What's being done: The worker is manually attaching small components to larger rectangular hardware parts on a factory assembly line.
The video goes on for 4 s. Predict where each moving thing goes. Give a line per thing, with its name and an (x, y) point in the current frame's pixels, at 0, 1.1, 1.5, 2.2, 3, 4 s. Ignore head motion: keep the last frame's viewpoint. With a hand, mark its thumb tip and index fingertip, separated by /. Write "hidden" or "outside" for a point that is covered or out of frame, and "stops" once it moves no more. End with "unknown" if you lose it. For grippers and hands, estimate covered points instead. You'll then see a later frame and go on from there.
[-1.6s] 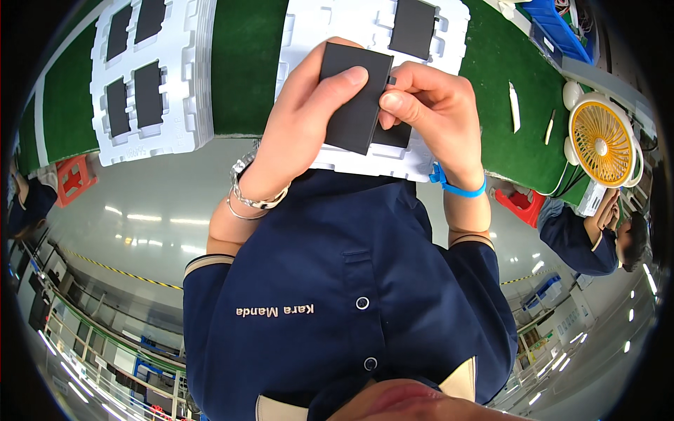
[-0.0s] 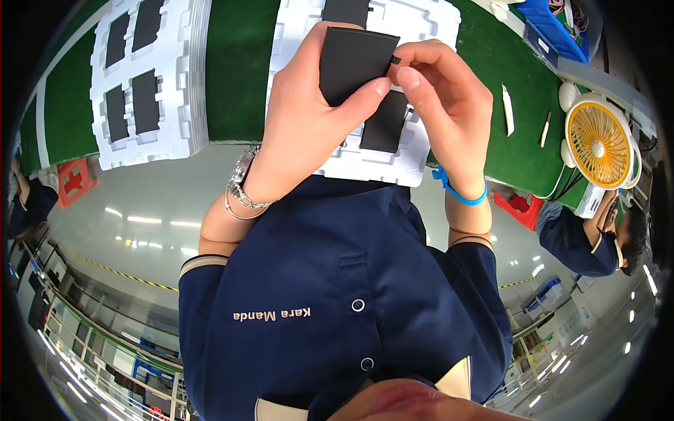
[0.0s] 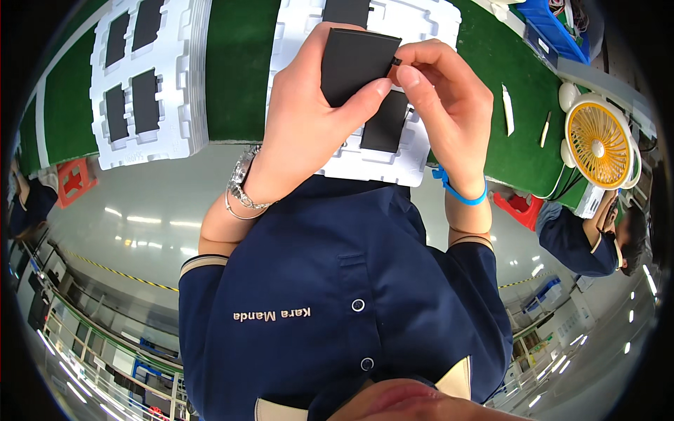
black rectangular battery: (357, 68) (363, 81) (367, 84) (355, 74) (345, 86) (338, 94)
left hand: (386, 83)/(363, 44) (383, 92)/(362, 52) (385, 96)/(366, 56) (374, 88)/(350, 45) (384, 101)/(355, 34) (343, 61)/(340, 41)
right hand: (398, 74)/(398, 61) (399, 80)/(404, 78) (399, 79)/(402, 74) (397, 72)/(396, 65) (390, 82)/(379, 81) (390, 66)/(372, 72)

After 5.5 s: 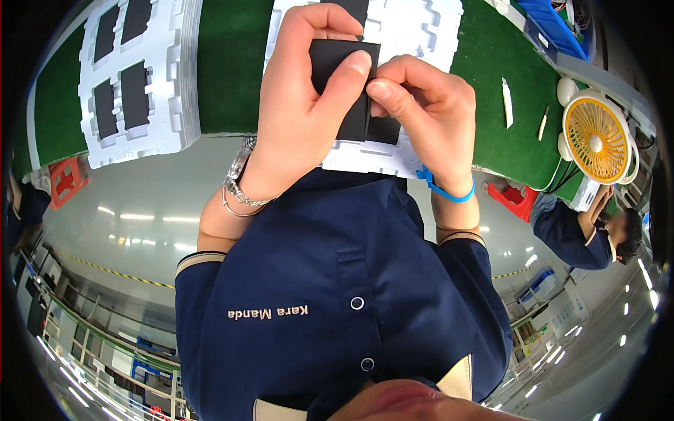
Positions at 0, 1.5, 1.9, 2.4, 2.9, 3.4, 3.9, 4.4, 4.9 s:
black rectangular battery: (343, 88) (363, 89) (351, 80) (350, 79) (431, 24) (404, 19) stops
black rectangular battery: hidden hidden hidden hidden (331, 101) (331, 101) (331, 101) (321, 89) (317, 71)
left hand: (356, 57)/(350, 27) (366, 54)/(356, 24) (364, 50)/(341, 18) (345, 47)/(340, 15) (335, 50)/(324, 5) (328, 39)/(342, 10) (318, 33)/(328, 4) (284, 52)/(303, 80) (345, 66)/(347, 52)
right hand: (367, 84)/(372, 95) (385, 80)/(366, 96) (382, 88)/(383, 86) (414, 58)/(388, 52) (450, 8)/outside (430, 39)/(438, 1) (392, 61)/(403, 12) (353, 102)/(349, 81) (394, 78)/(395, 66)

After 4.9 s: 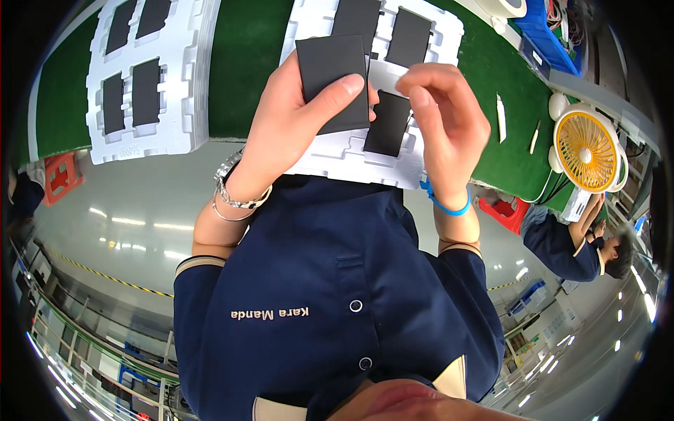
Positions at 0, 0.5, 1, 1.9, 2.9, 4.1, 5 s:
black rectangular battery: (334, 84) (355, 97) (349, 95) (358, 84) (365, 85) (352, 99) (348, 102)
left hand: (359, 81)/(360, 68) (371, 113)/(363, 81) (370, 89)/(363, 73) (386, 100)/(364, 64) (380, 95)/(362, 54) (362, 80)/(363, 70) (342, 72)/(353, 68)
right hand: (403, 95)/(404, 84) (383, 98)/(391, 101) (381, 95)/(379, 96) (396, 87)/(396, 83) (395, 85)/(399, 83) (412, 69)/(390, 70) (392, 83)/(384, 91)

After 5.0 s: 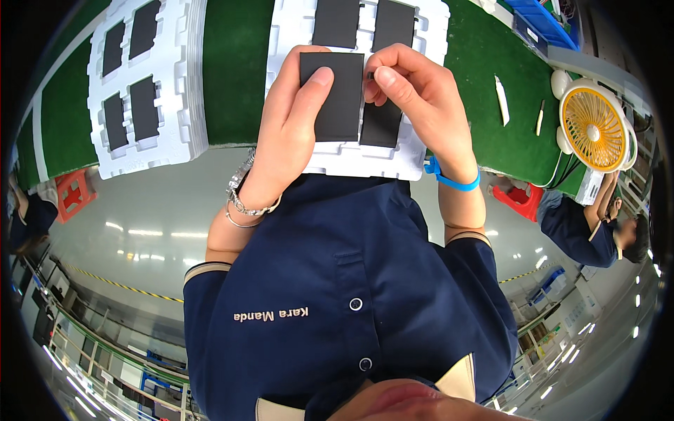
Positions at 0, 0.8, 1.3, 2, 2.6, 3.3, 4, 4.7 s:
black rectangular battery: (333, 97) (347, 116) (349, 119) (319, 107) (330, 109) hidden hidden hidden
black rectangular battery: (381, 120) (381, 120) (381, 120) (381, 120) (396, 100) (341, 114) (343, 127) (335, 123)
left hand: (322, 68)/(334, 63) (333, 75)/(357, 77) (332, 85)/(352, 90) (316, 104)/(306, 76) (332, 112)/(329, 90) (367, 121)/(349, 86) (362, 115)/(350, 94) (348, 99)/(342, 84)
right hand: (375, 72)/(369, 81) (369, 102)/(366, 118) (377, 110)/(374, 127) (395, 131)/(404, 103) (414, 116)/(417, 106) (383, 118)/(380, 103) (378, 125)/(383, 123) (363, 126)/(365, 129)

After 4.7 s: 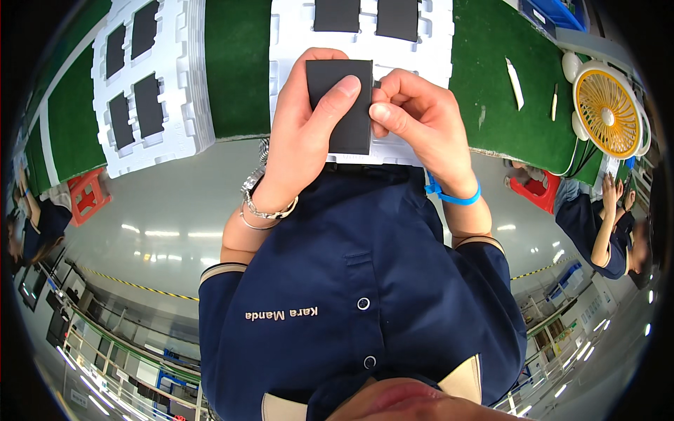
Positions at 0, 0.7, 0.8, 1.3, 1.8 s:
black rectangular battery: (341, 106) (343, 95) (347, 97) (355, 100) (356, 102)
left hand: (352, 79)/(346, 67) (371, 104)/(345, 64) (372, 104)/(347, 63) (378, 108)/(352, 63) (382, 110)/(352, 65)
right hand: (370, 108)/(373, 112) (385, 93)/(385, 87) (386, 94)/(387, 86) (393, 99)/(398, 92) (396, 100)/(398, 94)

